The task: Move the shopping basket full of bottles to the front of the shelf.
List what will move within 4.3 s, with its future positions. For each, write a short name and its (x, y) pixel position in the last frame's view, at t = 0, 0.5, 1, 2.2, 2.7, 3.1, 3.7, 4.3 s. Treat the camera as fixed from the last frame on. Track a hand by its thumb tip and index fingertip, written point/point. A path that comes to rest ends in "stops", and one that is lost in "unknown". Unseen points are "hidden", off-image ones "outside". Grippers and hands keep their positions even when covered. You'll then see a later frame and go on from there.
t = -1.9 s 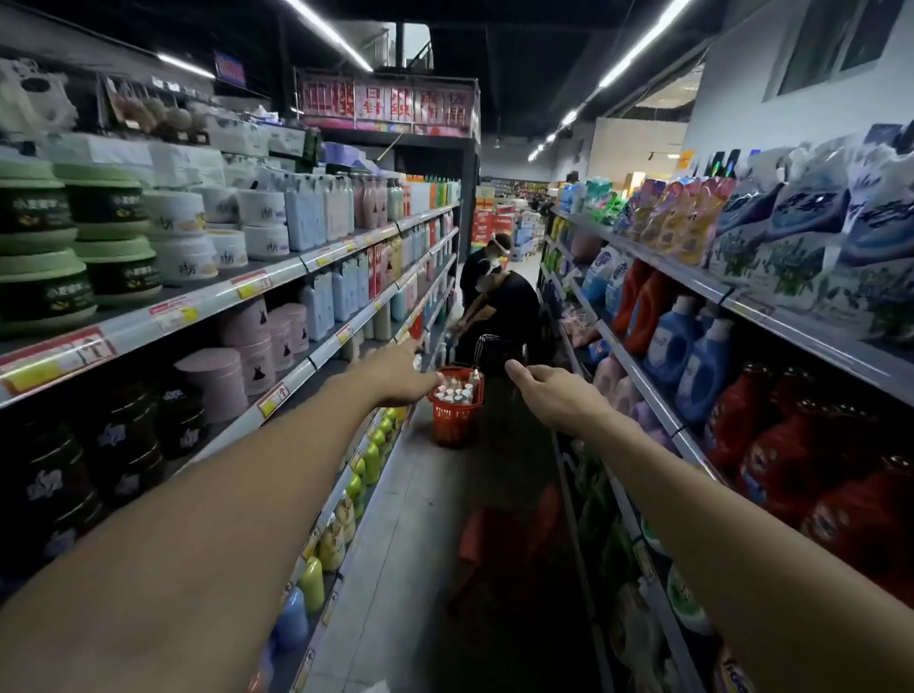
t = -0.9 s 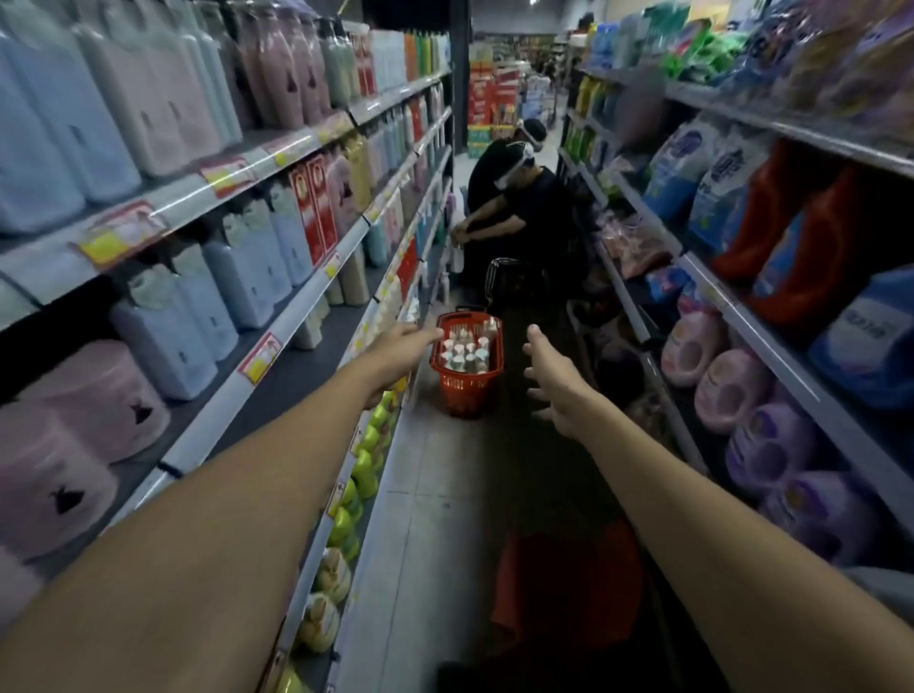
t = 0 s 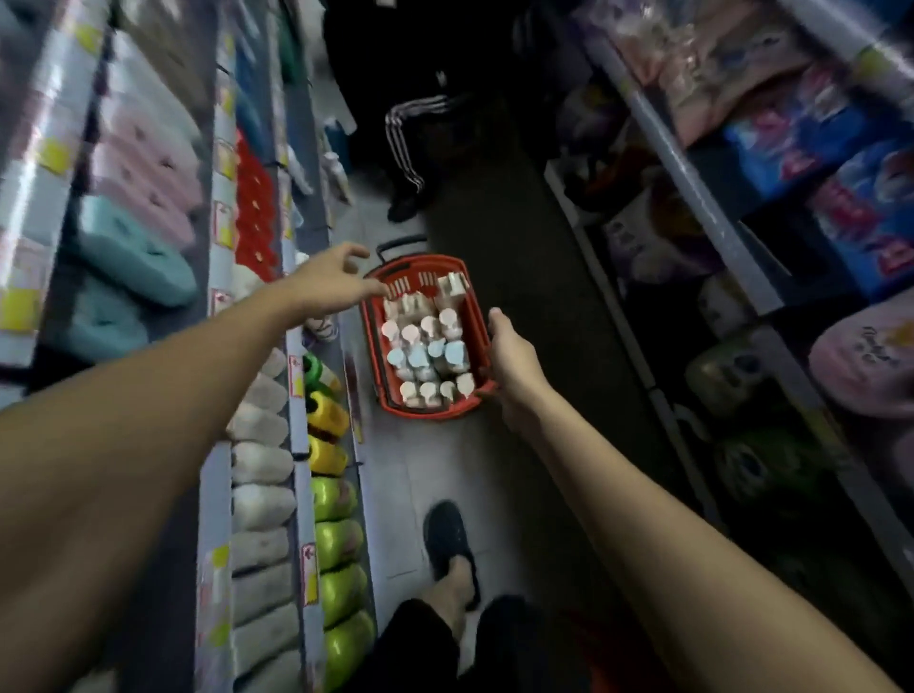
red shopping basket: (426, 340) (426, 340) (426, 347) (484, 357) (560, 426) (601, 549) outside outside
left hand: (395, 286)/(371, 256) (413, 249)/(408, 233) (413, 271)/(411, 253) (456, 268)/(454, 260) (588, 298)/(597, 296) (717, 450)/(731, 443) outside outside
right hand: (489, 312)/(465, 330) (471, 302)/(460, 311) (450, 383)/(451, 410) (559, 417)/(545, 426) (584, 569)/(558, 567) outside outside outside

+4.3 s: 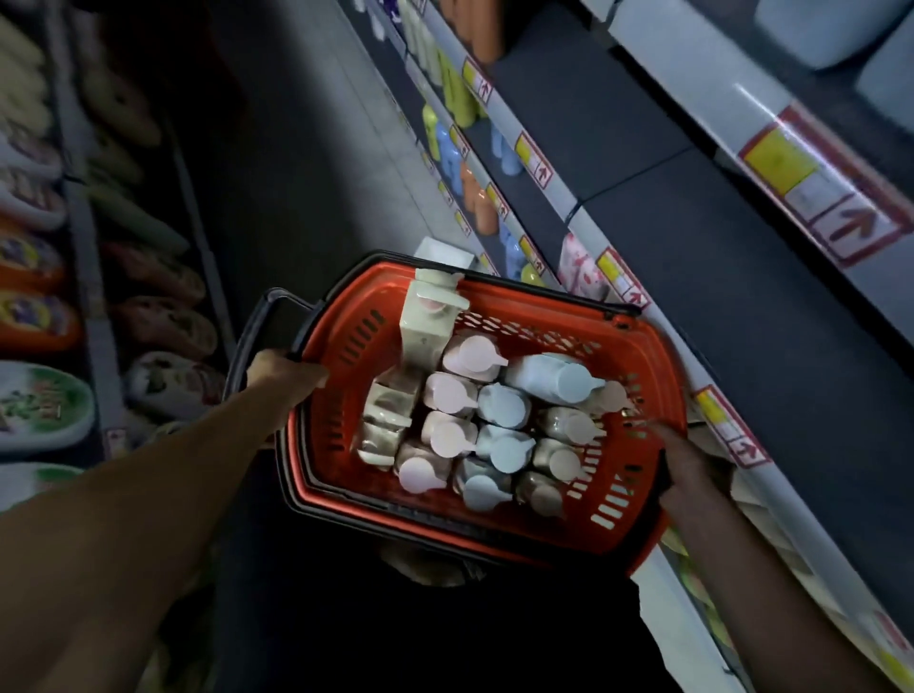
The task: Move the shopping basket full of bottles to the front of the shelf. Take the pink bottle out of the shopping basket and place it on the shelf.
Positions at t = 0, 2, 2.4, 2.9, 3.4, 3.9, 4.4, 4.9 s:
left hand: (326, 383)/(316, 376) (433, 323)/(433, 315) (451, 339)/(456, 337) (454, 340)/(460, 334) (444, 396)/(468, 386) (474, 413)/(478, 413) (476, 403)/(485, 403) (472, 412)/(486, 416)
right hand: (637, 416)/(634, 423) (547, 490)/(535, 502) (555, 476)/(538, 487) (526, 481)/(534, 499) (487, 450)/(509, 451) (500, 427)/(509, 427) (478, 435)/(490, 440) (468, 429)/(478, 425)

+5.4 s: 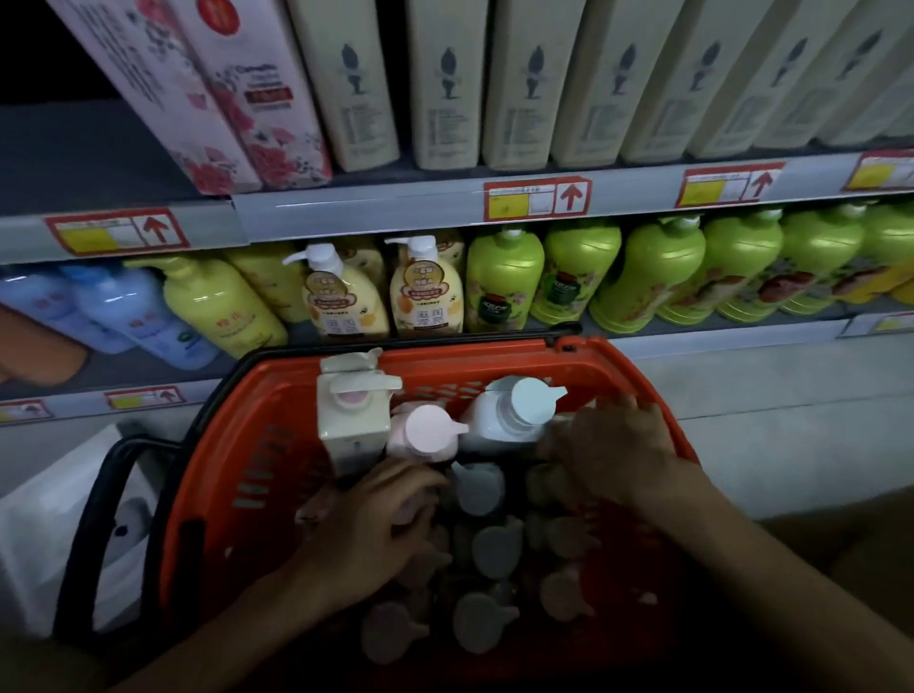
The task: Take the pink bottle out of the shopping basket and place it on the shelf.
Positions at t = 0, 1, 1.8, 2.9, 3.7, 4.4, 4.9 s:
pink pump bottle: (424, 434) (418, 433) (357, 328) outside outside outside outside
left hand: (434, 506)/(451, 481) (382, 505)/(384, 486) (330, 559)/(287, 263) unknown
right hand: (547, 464)/(556, 430) (414, 467)/(426, 419) unknown

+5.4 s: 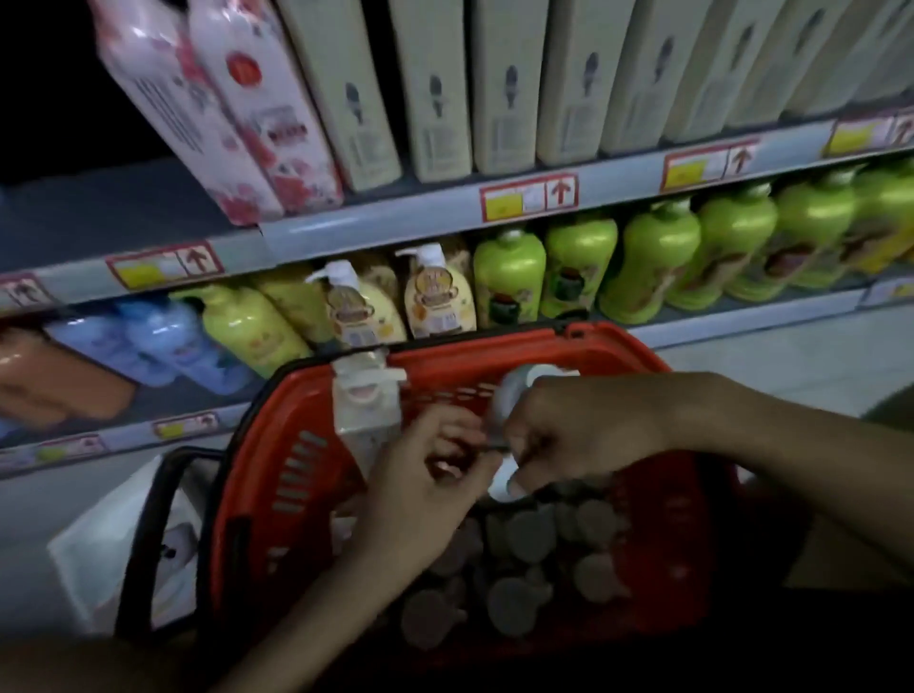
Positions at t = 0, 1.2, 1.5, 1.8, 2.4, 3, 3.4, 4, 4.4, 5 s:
pink pump bottle: (446, 469) (435, 460) (427, 424) (431, 431) (478, 381) (422, 336) (440, 116) hidden outside outside
left hand: (496, 462)/(486, 440) (454, 470)/(434, 456) (438, 405)/(408, 354) (429, 416)/(388, 375) (430, 413)/(418, 364) (401, 400)/(400, 324) (429, 206)/(395, 126) unknown
right hand: (506, 480)/(535, 466) (496, 475)/(483, 447) (460, 479)/(435, 396) (468, 487)/(413, 423) (416, 408)/(469, 327) (443, 367)/(423, 365) (495, 166)/(471, 121) unknown

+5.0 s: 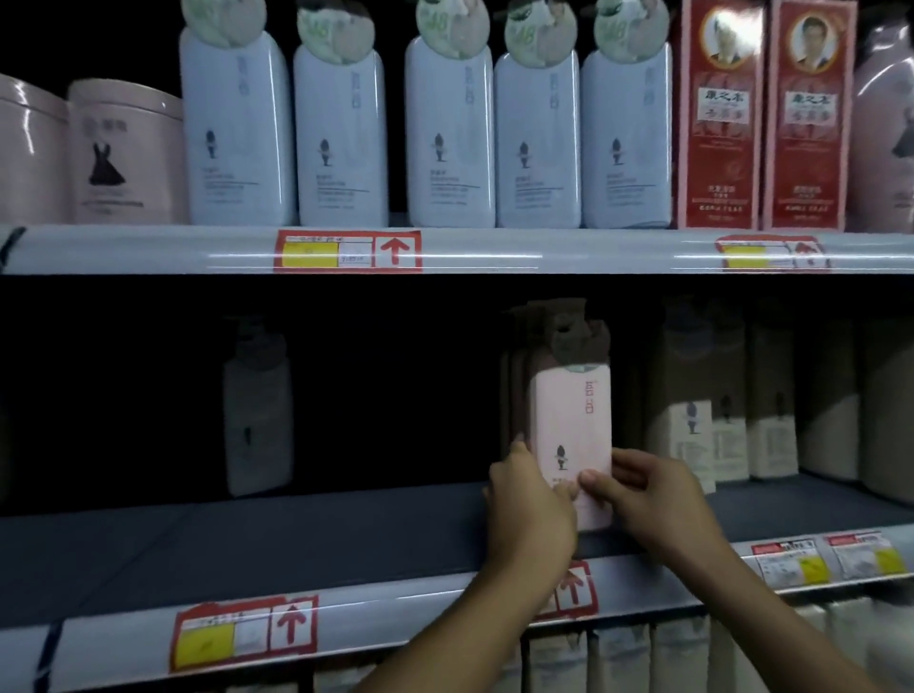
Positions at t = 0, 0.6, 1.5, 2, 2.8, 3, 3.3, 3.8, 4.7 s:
pink pump bottle: hidden hidden hidden hidden outside outside outside outside (435, 432)
right hand: (587, 477)/(589, 454) (603, 466)/(624, 453) outside outside outside outside outside outside (420, 428)/(455, 399)

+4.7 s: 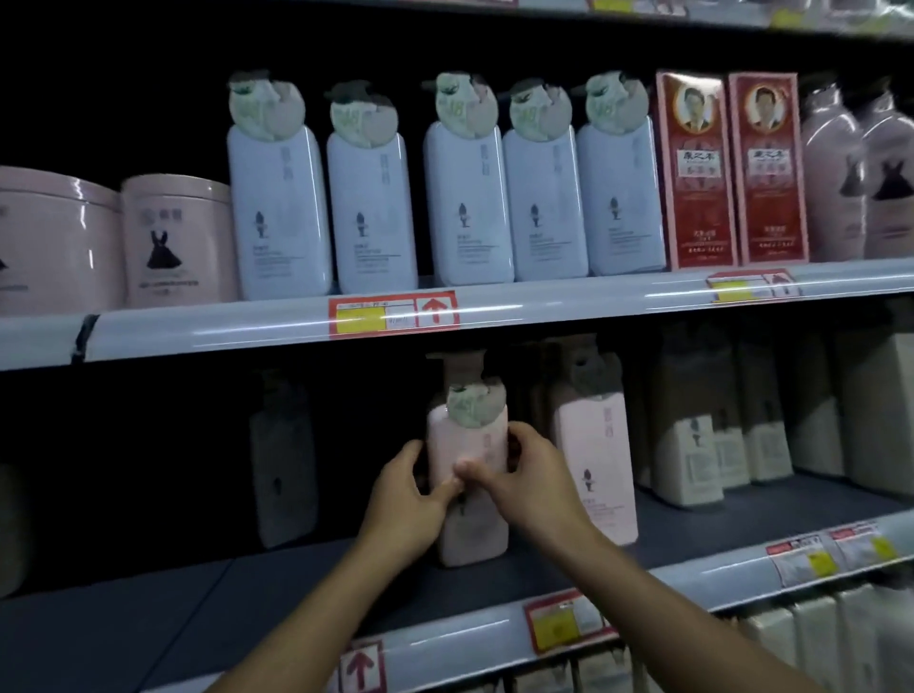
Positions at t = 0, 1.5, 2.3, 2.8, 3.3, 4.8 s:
left hand: (460, 481)/(443, 448) (412, 596)/(404, 573) unknown
right hand: (458, 466)/(484, 435) (448, 637)/(445, 590) unknown

